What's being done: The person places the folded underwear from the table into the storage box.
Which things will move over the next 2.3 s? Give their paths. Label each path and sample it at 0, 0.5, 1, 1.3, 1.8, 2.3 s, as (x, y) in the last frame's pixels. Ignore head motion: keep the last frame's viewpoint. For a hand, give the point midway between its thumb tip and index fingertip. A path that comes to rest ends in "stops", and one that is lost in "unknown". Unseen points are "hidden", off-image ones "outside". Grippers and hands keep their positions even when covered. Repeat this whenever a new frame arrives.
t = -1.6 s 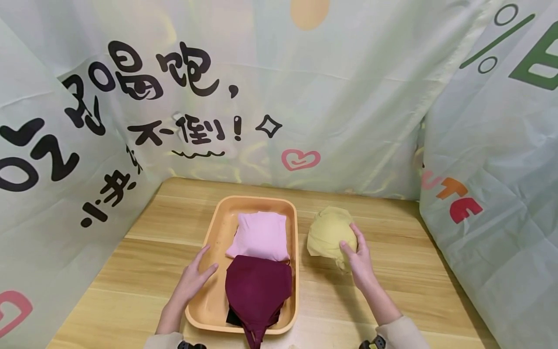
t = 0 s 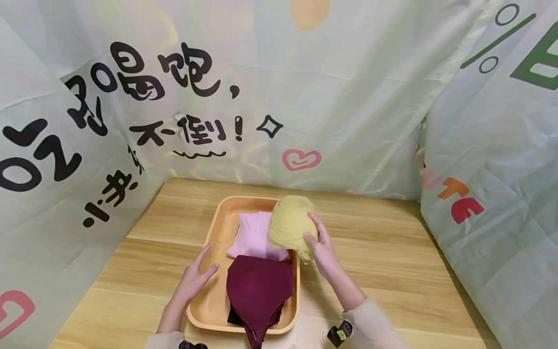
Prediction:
folded yellow bra: (293, 225) (280, 227) (272, 229) (272, 229) (266, 232) (266, 231)
right hand: (312, 224) (296, 227) (285, 230) (285, 231) (281, 240) (289, 251)

